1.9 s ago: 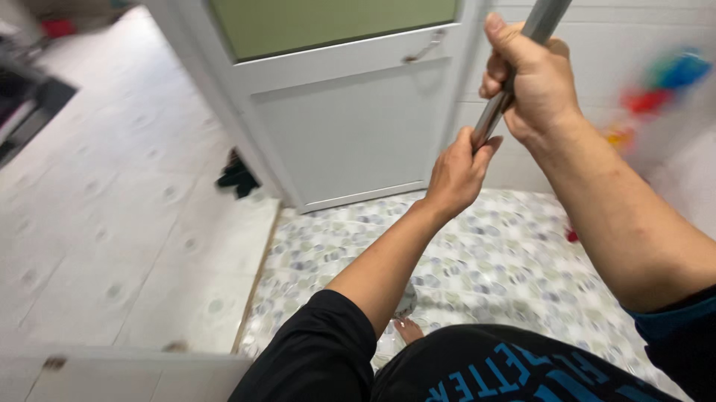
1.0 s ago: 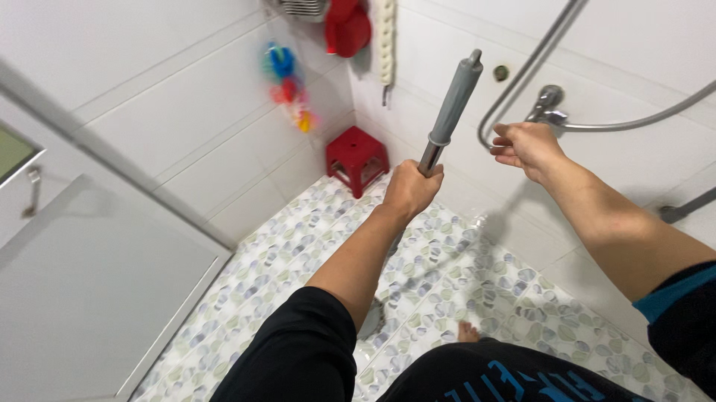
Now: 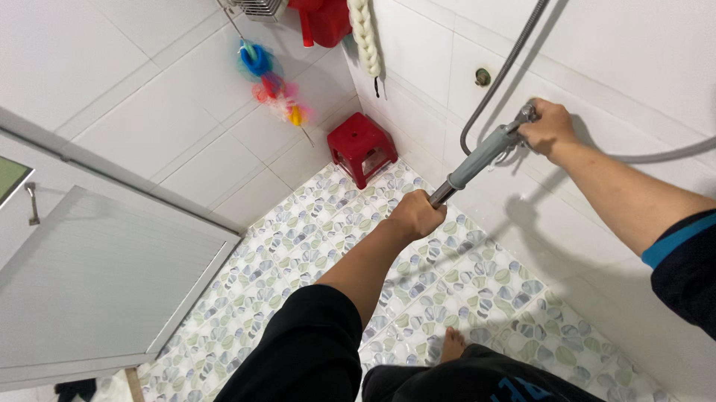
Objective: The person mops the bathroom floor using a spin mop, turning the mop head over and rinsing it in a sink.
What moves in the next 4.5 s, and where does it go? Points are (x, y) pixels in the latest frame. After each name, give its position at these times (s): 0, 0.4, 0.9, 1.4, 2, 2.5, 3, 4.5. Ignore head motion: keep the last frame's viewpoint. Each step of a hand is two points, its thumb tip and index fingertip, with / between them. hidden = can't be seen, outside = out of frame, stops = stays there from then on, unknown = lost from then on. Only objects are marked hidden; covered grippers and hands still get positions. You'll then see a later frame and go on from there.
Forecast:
gray spin mop with metal pole: (414, 219) (446, 260) (423, 281) (452, 301) outside outside outside outside
left hand: (443, 207)/(429, 213) (477, 261)/(461, 255) (470, 286)/(461, 285) (503, 314)/(492, 305) outside outside outside outside
right hand: (522, 129)/(523, 123) (517, 148)/(536, 115) (527, 126)/(525, 112) (534, 196)/(537, 187) outside outside outside outside

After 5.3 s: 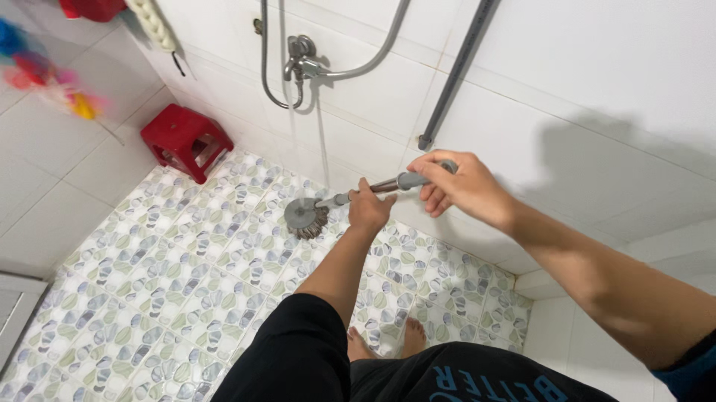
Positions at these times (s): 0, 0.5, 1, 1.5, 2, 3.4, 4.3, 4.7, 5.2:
gray spin mop with metal pole: (360, 194) (313, 167) (295, 112) (274, 68) (226, 65) (235, 73) (91, 119) (20, 184) outside
chrome shower faucet lever: (298, 54) (298, 54) (298, 54) (298, 54) (282, 59) (300, 62) (287, 74) (287, 74) hidden
left hand: (393, 195)/(361, 177) (350, 126)/(342, 111) (325, 74)/(324, 86) (300, 38)/(301, 48) (232, 29)/(236, 46) (249, 57)/(245, 77) (149, 237)/(173, 254) (79, 338)/(113, 314) outside
right hand: (421, 163)/(410, 171) (348, 38)/(357, 71) outside/(322, 17) outside (235, 6)/(231, 17) (268, 46)/(285, 57) outside outside outside

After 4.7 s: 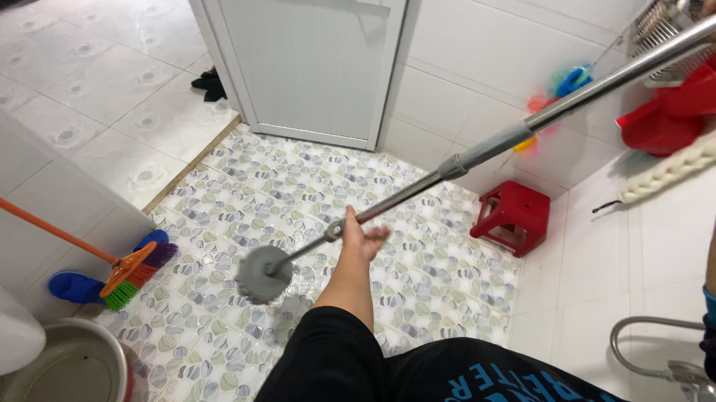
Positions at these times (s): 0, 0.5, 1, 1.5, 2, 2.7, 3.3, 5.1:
gray spin mop with metal pole: (470, 160) (426, 147) (397, 165) (423, 179) (425, 184) (427, 206) (390, 162) outside
left hand: (347, 206)/(363, 218) (276, 210)/(283, 208) (257, 232)/(261, 234) (325, 209)/(329, 216) (229, 225)/(249, 232) (226, 241)/(233, 232) (281, 208)/(288, 220) (157, 80)/(158, 95)
right hand: (648, 32)/(634, 53) (571, 79)/(581, 87) (548, 104)/(572, 93) (422, 191)/(430, 163) (446, 191)/(475, 181) (483, 198)/(509, 200) (414, 168)/(440, 152) outside

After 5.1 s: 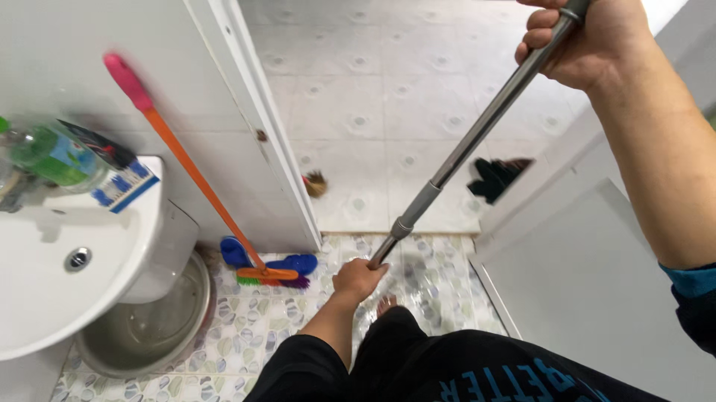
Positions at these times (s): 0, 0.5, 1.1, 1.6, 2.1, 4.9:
gray spin mop with metal pole: (420, 203) (387, 144) (421, 74) (384, 90) (359, 87) (354, 73)
left hand: (388, 267)/(376, 273) (388, 178)/(378, 186) (420, 111)/(415, 127) (387, 132)/(383, 142) (366, 117)/(362, 129) (376, 64)/(376, 81)

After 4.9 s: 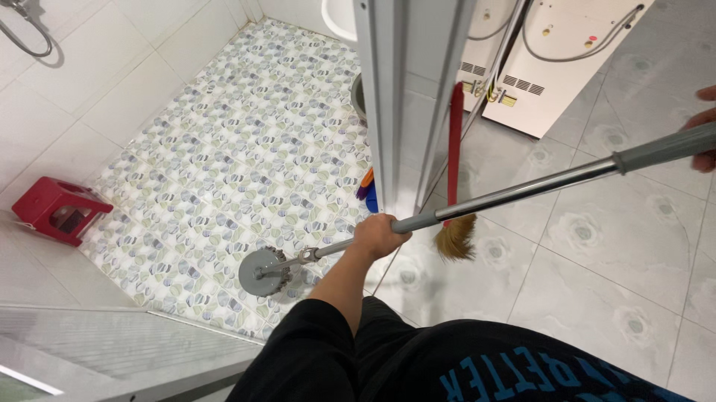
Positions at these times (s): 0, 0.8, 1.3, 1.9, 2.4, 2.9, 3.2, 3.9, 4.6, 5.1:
gray spin mop with metal pole: (431, 218) (392, 273) (253, 267) (269, 269) (284, 260) (131, 252) (127, 229) (150, 189) (68, 177) (123, 138)
left hand: (411, 233)/(399, 231) (428, 264)/(428, 269) (300, 254)/(294, 258) (325, 254)/(329, 259) (348, 246)/(359, 239) (179, 244)/(171, 247) (183, 217)/(191, 225) (189, 165)/(209, 186) (112, 171)/(114, 161) (161, 123)/(165, 116)
right hand: (699, 107)/(680, 137) (509, 253)/(514, 267) (290, 263)/(313, 272) (318, 256)/(338, 266) (351, 240)/(367, 244) (161, 244)/(175, 250) (150, 213)/(170, 214) (175, 156)/(180, 165) (86, 155)/(105, 160) (146, 87)/(158, 99)

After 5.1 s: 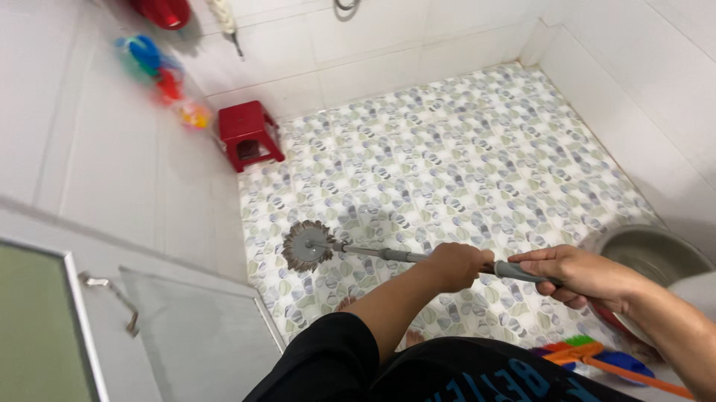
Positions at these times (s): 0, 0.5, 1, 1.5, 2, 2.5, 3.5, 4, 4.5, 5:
gray spin mop with metal pole: (420, 259) (323, 218) (286, 194) (417, 258) (373, 223) (312, 160) (345, 133) (416, 154) (455, 174) (392, 83)
left hand: (474, 275)/(484, 267) (359, 237)/(368, 238) (321, 212)/(326, 213) (471, 294)/(490, 287) (409, 253)/(419, 255) (338, 188)/(344, 187) (360, 172)/(367, 168) (443, 188)/(448, 186) (474, 202)/(487, 207) (400, 115)/(406, 117)
right hand: (521, 263)/(508, 264) (374, 232)/(379, 231) (320, 204)/(329, 216) (537, 305)/(531, 300) (436, 264)/(441, 257) (355, 177)/(362, 180) (365, 159)/(365, 165) (494, 184)/(492, 191) (546, 207)/(546, 225) (429, 83)/(428, 102)

